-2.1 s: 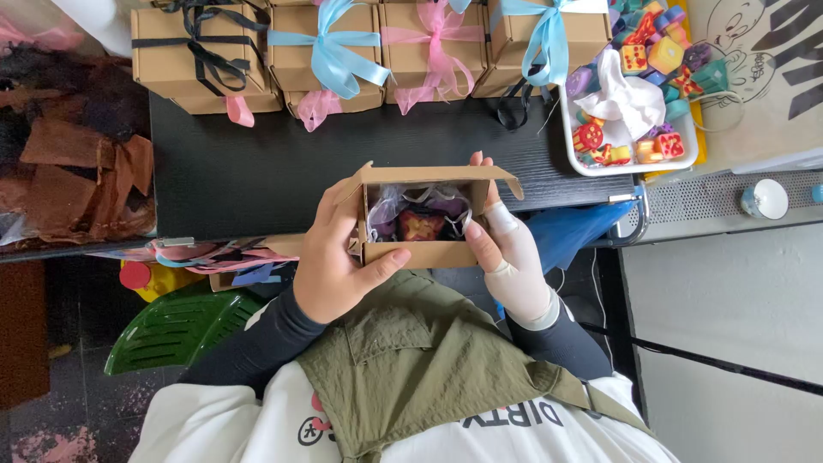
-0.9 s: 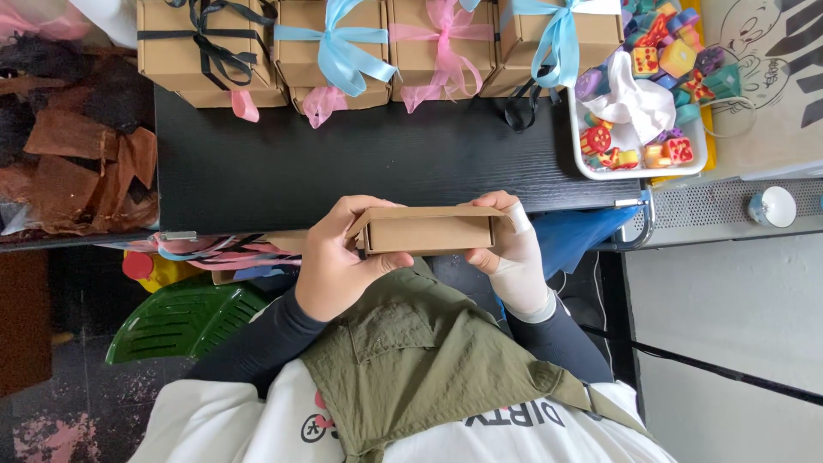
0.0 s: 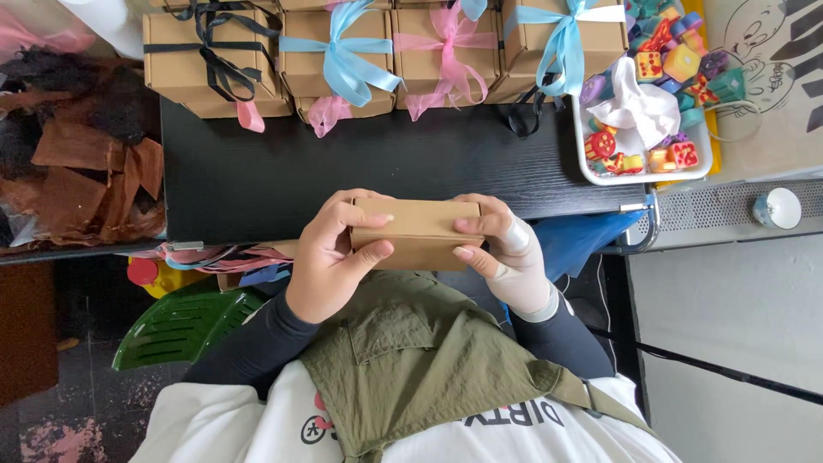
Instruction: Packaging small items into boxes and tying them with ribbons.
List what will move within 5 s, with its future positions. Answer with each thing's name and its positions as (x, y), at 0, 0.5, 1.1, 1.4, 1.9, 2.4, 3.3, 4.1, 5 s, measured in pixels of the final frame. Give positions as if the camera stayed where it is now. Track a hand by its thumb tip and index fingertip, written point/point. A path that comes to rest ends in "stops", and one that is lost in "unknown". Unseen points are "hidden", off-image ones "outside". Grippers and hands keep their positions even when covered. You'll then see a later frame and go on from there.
small brown cardboard box: (415, 233) (399, 182) (405, 148) (400, 149) stops
pink satin ribbon: hidden hidden hidden (202, 260) (180, 248) (301, 263) (431, 235) (406, 210) (342, 237)
left hand: (393, 248)/(383, 223) (384, 223)/(404, 205) (199, 257)/(165, 270) (203, 250)/(170, 263) (163, 239)/(159, 254) (298, 280)/(275, 277) (422, 238)/(399, 198) (267, 222)/(280, 189) (297, 225)/(288, 226)
right hand: (456, 253)/(460, 228) (420, 236)/(407, 218) (411, 221)/(412, 190) (410, 222)/(410, 193) (409, 220)/(409, 192) (383, 270)/(374, 232) (451, 242)/(448, 250) (555, 197)/(559, 200) (413, 190)/(417, 114)

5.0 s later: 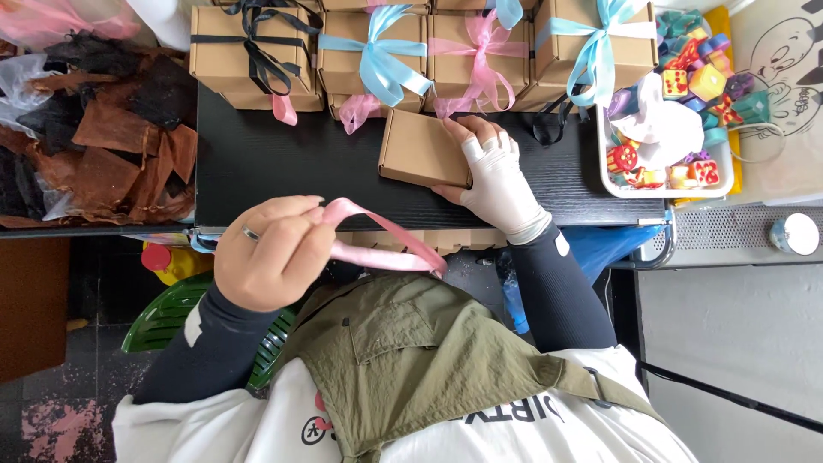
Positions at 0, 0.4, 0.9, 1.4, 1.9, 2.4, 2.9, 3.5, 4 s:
small brown cardboard box: (427, 150) (438, 155) (462, 175) (414, 189) (364, 224) (423, 213) (507, 233) (492, 239) (485, 207)
pink satin ribbon: (379, 235) (390, 222) (423, 230) (449, 261) (422, 246) (469, 230) (377, 194) (459, 166) (405, 248)
left hand: (335, 221)/(329, 221) (343, 210)/(364, 192) (399, 225)/(422, 226) (400, 208)/(404, 190) (325, 198)/(383, 191) (402, 195)/(409, 180) (416, 234)/(419, 220) (454, 235)/(466, 216) (406, 256)/(413, 256)
right hand: (439, 193)/(449, 119) (441, 198)/(472, 120) (474, 221)/(489, 149) (413, 276)/(472, 170) (436, 244)/(443, 263) (445, 211)/(432, 186) (523, 202)/(482, 202) (504, 201)/(470, 201) (513, 177)/(486, 174)

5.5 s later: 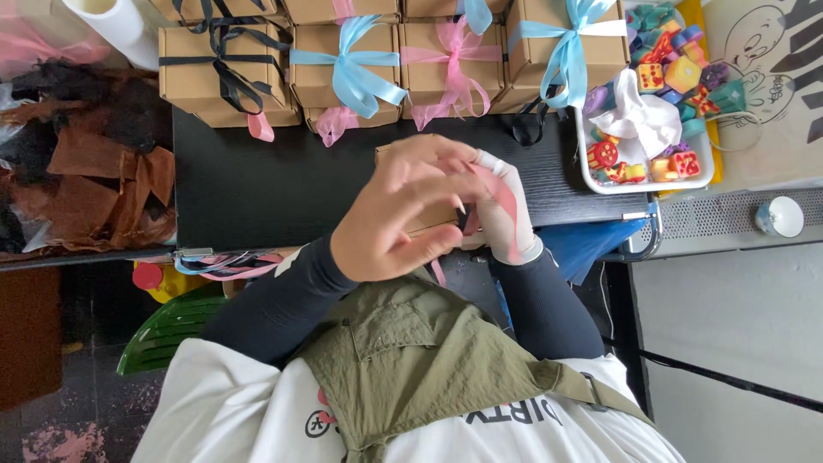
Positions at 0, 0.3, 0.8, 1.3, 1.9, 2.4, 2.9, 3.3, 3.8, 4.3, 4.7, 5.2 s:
small brown cardboard box: (422, 195) (421, 193) (394, 216) (398, 220) (398, 219) (409, 212) (414, 205) (422, 211) (419, 216) (434, 209) (432, 209) (433, 223)
pink satin ribbon: (495, 197) (483, 179) (477, 192) (499, 192) (487, 223) (470, 225) (408, 246) (405, 228) (399, 202) (424, 211) (424, 199) (427, 204)
left hand: (463, 244)/(480, 207) (451, 247)/(438, 132) (412, 270)/(439, 190) (409, 276)/(443, 191) (409, 273)/(433, 188) (427, 266)/(435, 180) (433, 207)/(435, 171) (426, 204)/(411, 153) (366, 191)/(384, 146) (406, 211)/(423, 168) (404, 194)/(407, 178) (394, 183)/(398, 171)
right hand: (457, 165)/(439, 154) (489, 156)/(470, 152) (502, 159)/(501, 176) (561, 141)/(552, 162) (551, 230)/(571, 234) (502, 237)/(496, 250) (418, 334)/(429, 306) (436, 165)/(437, 139) (424, 181)/(424, 150) (456, 189)/(475, 183) (450, 212)/(469, 209) (468, 229)/(480, 242)

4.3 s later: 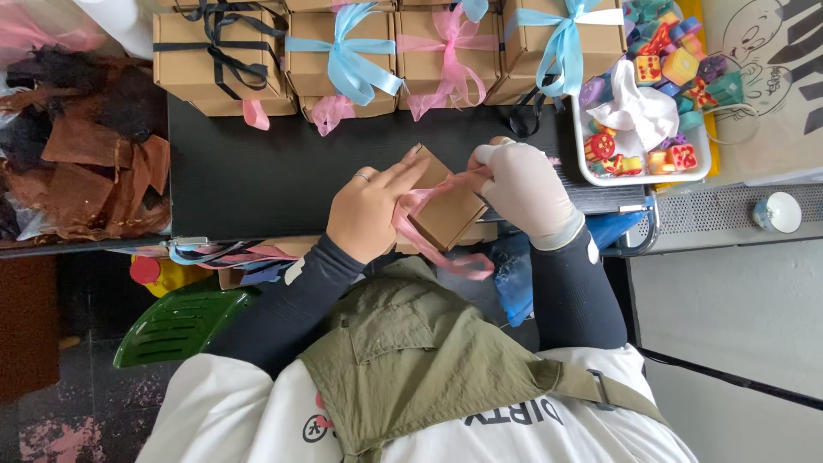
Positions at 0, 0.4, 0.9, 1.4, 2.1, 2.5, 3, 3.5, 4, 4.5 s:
small brown cardboard box: (435, 201) (432, 201) (433, 215) (428, 180) (429, 180) (422, 184) (423, 180) (421, 188) (424, 214) (471, 218)
pink satin ribbon: (424, 203) (424, 191) (428, 196) (420, 167) (424, 171) (406, 188) (415, 185) (408, 189) (411, 216) (462, 224)
left hand: (407, 203)/(424, 160) (404, 187)/(408, 170) (394, 175)/(398, 163) (384, 166)/(404, 131) (402, 181)/(413, 141) (407, 200)/(371, 126) (383, 182)/(397, 132) (384, 179)/(393, 132) (373, 207)/(379, 157) (382, 227)/(398, 199)
right hand: (457, 180)/(475, 175) (450, 204)/(469, 202) (468, 222)/(480, 235) (474, 175)/(479, 181) (449, 180)/(464, 171) (422, 151)/(420, 181) (480, 183)/(487, 203) (458, 188)/(481, 207) (457, 226)/(460, 248) (521, 217)/(502, 224)

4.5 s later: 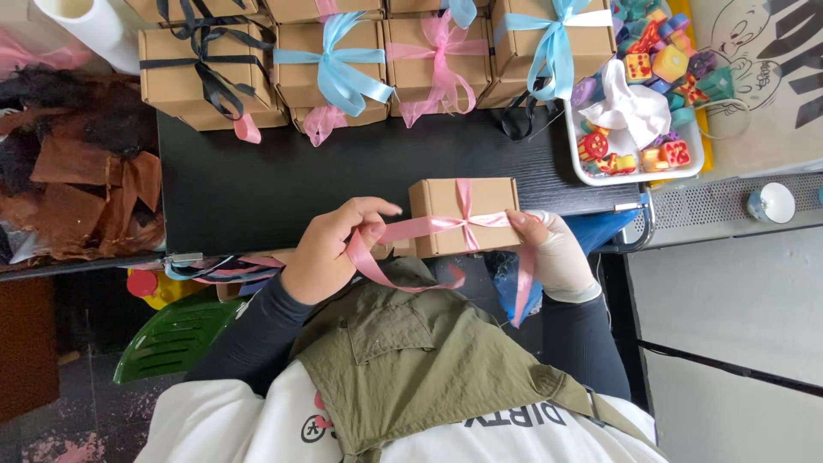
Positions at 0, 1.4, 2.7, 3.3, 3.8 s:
small brown cardboard box: (465, 216) (408, 189) (408, 202) stops
pink satin ribbon: (457, 223) (399, 203) (451, 204) (392, 183) (399, 188)
left hand: (375, 227)/(391, 199) (386, 204)/(362, 160) (438, 246)/(444, 212) (288, 154)/(279, 134) (405, 206)/(388, 191)
right hand: (516, 214)/(497, 221) (453, 206)/(445, 206) (442, 166)/(429, 189) (439, 167)/(419, 193) (447, 180)/(426, 199)

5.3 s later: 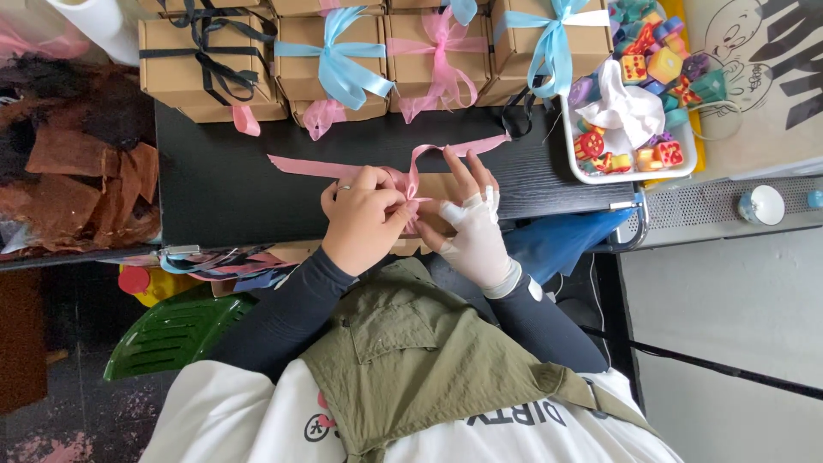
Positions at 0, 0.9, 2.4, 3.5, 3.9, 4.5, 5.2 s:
small brown cardboard box: (418, 203) (415, 205) (381, 205) (381, 203) (384, 201) (404, 200) (407, 204)
pink satin ribbon: (411, 190) (407, 205) (380, 191) (374, 191) (373, 188) (392, 199) (407, 198)
left hand: (415, 207)/(404, 207) (424, 224)/(395, 210) (349, 193)/(316, 206) (348, 209)/(354, 209) (362, 193)/(384, 158) (388, 193)/(382, 182) (402, 202)/(412, 161)
right hand: (421, 227)/(419, 205) (474, 224)/(470, 203) (419, 184)/(422, 172) (432, 200)/(393, 186) (428, 197)/(392, 182) (442, 188)/(421, 178) (423, 172)/(425, 192)

